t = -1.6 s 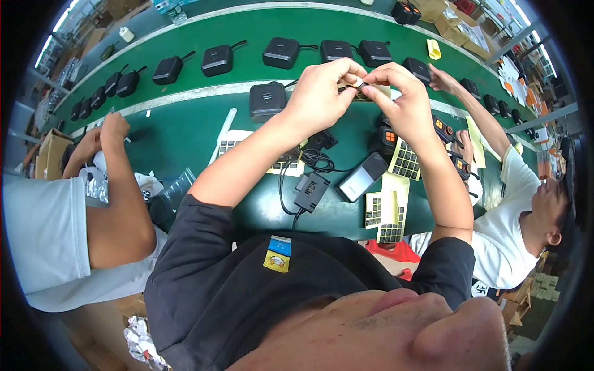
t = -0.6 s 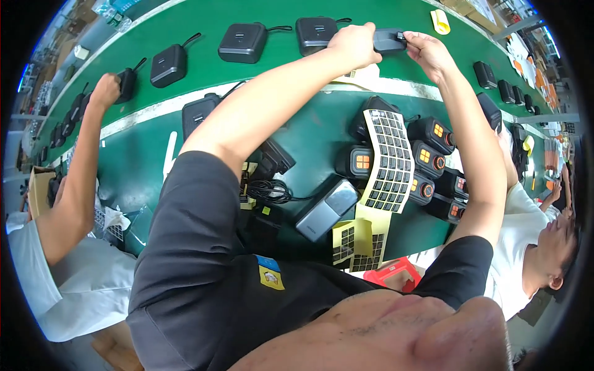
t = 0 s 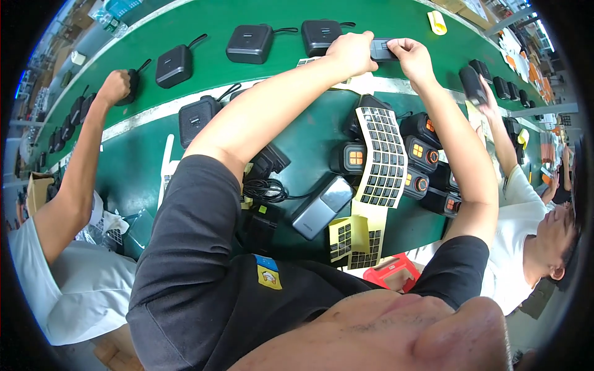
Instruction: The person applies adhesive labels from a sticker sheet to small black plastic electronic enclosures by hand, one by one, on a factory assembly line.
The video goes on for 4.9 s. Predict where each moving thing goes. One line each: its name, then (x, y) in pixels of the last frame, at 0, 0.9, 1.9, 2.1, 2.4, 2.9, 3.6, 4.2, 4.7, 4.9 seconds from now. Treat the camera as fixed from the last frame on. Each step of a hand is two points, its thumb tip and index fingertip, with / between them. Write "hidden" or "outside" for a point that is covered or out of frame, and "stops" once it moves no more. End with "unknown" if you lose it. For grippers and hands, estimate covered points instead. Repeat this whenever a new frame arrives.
yellow sticker sheet with black labels: (351, 82) (314, 81) (331, 145) (340, 139) (353, 126) (366, 83) (368, 76) (380, 76) (370, 66) (327, 72)
black plastic enclosure with strap: (382, 49) (408, 53) (501, 188) stops
black plastic enclosure with strap: (321, 36) (321, 36) (321, 36) (321, 36) (321, 36) (383, 42) (395, 47) (402, 47) (415, 60) (409, 61)
left hand: (373, 66)/(366, 45) (312, 35)/(302, 33) (304, 141)/(313, 118) (312, 135)/(323, 116) (328, 116)/(336, 101) (376, 55)/(371, 40) (388, 64)/(381, 42) (398, 63)/(389, 43) (383, 37)/(365, 24) (318, 26)/(315, 22)
right hand: (388, 43)/(387, 46) (417, 62)/(424, 50) (321, 153)/(328, 134) (328, 143)/(336, 128) (351, 126)/(356, 114) (401, 47)/(399, 48) (402, 43)/(399, 44) (406, 44)/(410, 46) (419, 70)/(417, 55) (416, 64)/(418, 49)

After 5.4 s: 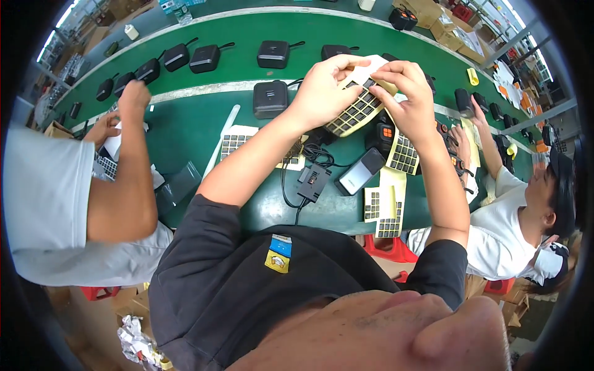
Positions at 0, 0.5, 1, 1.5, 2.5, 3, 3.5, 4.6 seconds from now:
yellow sticker sheet with black labels: (360, 100) (373, 103) (381, 103) (387, 102) (406, 104) (397, 99) (398, 99) (335, 82)
black plastic enclosure with strap: (390, 59) (390, 59) (390, 59) (390, 59) (428, 78) (426, 81) (426, 79) (449, 82)
black plastic enclosure with strap: (336, 54) (336, 54) (336, 54) (336, 54) (336, 54) (336, 54) (336, 54) (401, 70)
left hand: (362, 85)/(368, 63) (375, 85)/(380, 70) (386, 88)/(391, 81) (390, 90)/(392, 81) (411, 89)/(417, 74) (414, 92)/(412, 75) (415, 93)/(412, 75) (356, 51)/(345, 54)
right hand: (372, 93)/(376, 74) (387, 93)/(391, 82) (393, 94)/(398, 84) (399, 95)/(402, 89) (430, 80)/(429, 81) (428, 79)/(426, 79) (425, 80)/(425, 82) (405, 80)/(413, 71)

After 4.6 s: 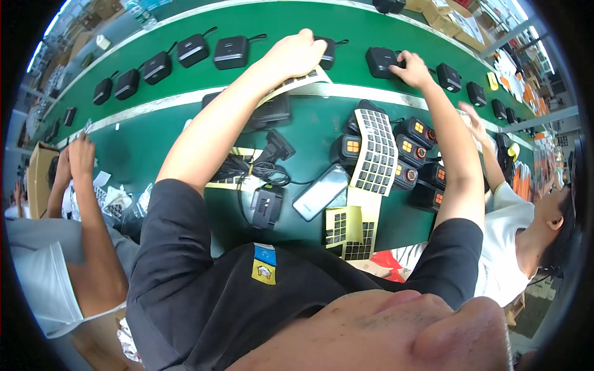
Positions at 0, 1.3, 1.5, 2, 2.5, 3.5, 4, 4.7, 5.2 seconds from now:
yellow sticker sheet with black labels: (299, 82) (316, 99) (322, 105) (341, 126) (343, 124) (345, 111) (367, 105) (394, 102) (397, 103)
black plastic enclosure with strap: (382, 62) (368, 70) (368, 70) (368, 70) (368, 70) (368, 70) (368, 70) (449, 73) (453, 78)
left hand: (321, 42)/(312, 46) (312, 99)/(319, 88) (325, 99)/(328, 89) (355, 93)/(356, 91) (360, 87)/(361, 89) (366, 81)/(362, 83) (398, 85)/(398, 67) (414, 89)/(415, 75) (418, 92)/(418, 76)
right hand: (393, 71)/(404, 61) (330, 106)/(333, 88) (340, 107)/(344, 96) (365, 98)/(369, 95) (368, 94)/(372, 89) (371, 94)/(376, 89) (428, 68)/(426, 70) (437, 75)/(434, 76) (434, 78)/(433, 79)

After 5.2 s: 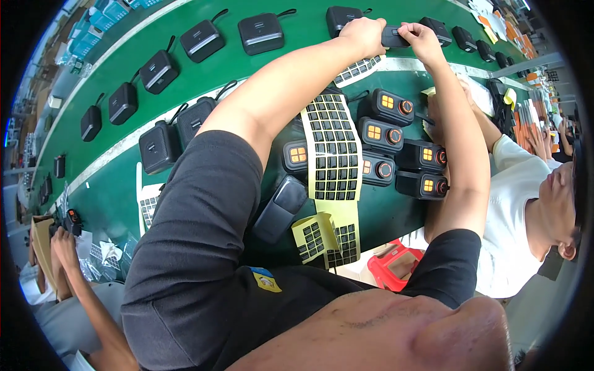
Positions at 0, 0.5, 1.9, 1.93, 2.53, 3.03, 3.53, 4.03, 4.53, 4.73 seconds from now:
yellow sticker sheet with black labels: (358, 70) (365, 67) (141, 179) (145, 176) (197, 145) (193, 147) (214, 171) (323, 59) (330, 52) (331, 52)
black plastic enclosure with strap: (343, 20) (343, 20) (246, 101) (245, 101) (255, 115) stops
black plastic enclosure with strap: (261, 33) (261, 33) (261, 33) (261, 33) (261, 33) (261, 33) (261, 33) (347, 19) (365, 23) (365, 24)
left hand: (381, 51)/(377, 31) (388, 49)/(384, 31) (132, 177)/(116, 151) (136, 170)/(121, 145) (192, 139)/(182, 109) (198, 149)/(191, 131) (206, 130)/(213, 120) (342, 45)/(347, 13) (361, 39)/(348, 21) (361, 38)/(349, 21)
right hand: (398, 29)/(397, 30) (402, 29)/(408, 22) (273, 111)/(238, 73) (271, 114)/(237, 75) (217, 128)/(203, 100) (221, 145)/(201, 123) (240, 133)/(235, 126) (368, 20)/(367, 22) stops

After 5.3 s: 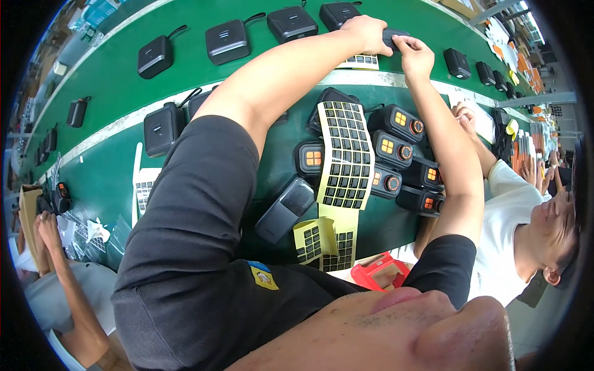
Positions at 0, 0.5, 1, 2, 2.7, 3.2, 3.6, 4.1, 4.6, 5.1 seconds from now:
yellow sticker sheet with black labels: (358, 61) (345, 58) (199, 109) (133, 148) (243, 132) (340, 75) (352, 71) (359, 75) (306, 77) (317, 68)
black plastic enclosure with strap: (394, 39) (396, 43) (371, 19) hidden hidden hidden hidden hidden hidden hidden
black plastic enclosure with strap: (291, 24) (291, 24) (291, 24) (291, 24) (291, 24) (359, 27) (385, 40) (373, 36) (378, 36) (378, 36)
black plastic enclosure with strap: (227, 42) (227, 42) (227, 42) (227, 42) (227, 42) (227, 42) (227, 42) (227, 42) (344, 33) (347, 32)
left hand: (388, 54)/(380, 33) (378, 33)/(357, 13) (165, 83)/(169, 75) (125, 147)/(118, 127) (244, 108)/(241, 79) (362, 54)/(357, 32) (372, 54)/(368, 35) (377, 57)/(375, 32) (330, 55)/(334, 23) (340, 49)/(337, 21)
right hand: (394, 37)/(399, 40) (401, 51)/(405, 37) (361, 28)/(374, 12) (110, 115)/(102, 104) (248, 98)/(248, 87) (378, 25)/(374, 26) (395, 34)/(392, 35) (401, 37)/(397, 36) (372, 36)/(368, 36) (360, 23)/(358, 26)

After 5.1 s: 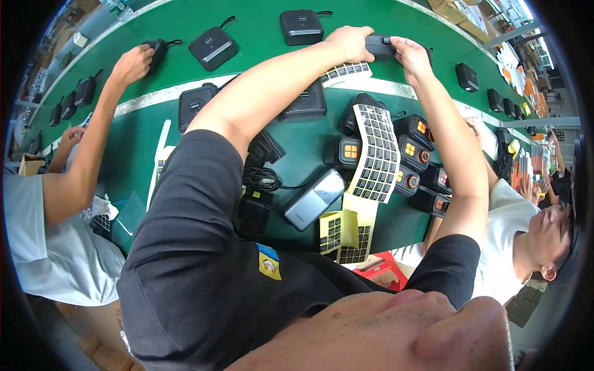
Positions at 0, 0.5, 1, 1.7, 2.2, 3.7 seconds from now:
yellow sticker sheet with black labels: (346, 73) (349, 73) (352, 73) (292, 60) (303, 65) (347, 64)
black plastic enclosure with strap: (379, 45) (379, 43) (380, 45) (257, 35) (257, 35) (381, 39)
right hand: (390, 38)/(387, 40) (387, 39)/(384, 41) (385, 42)/(394, 42) (355, 34)/(357, 20) (314, 57)/(311, 41) (389, 34)/(387, 35)

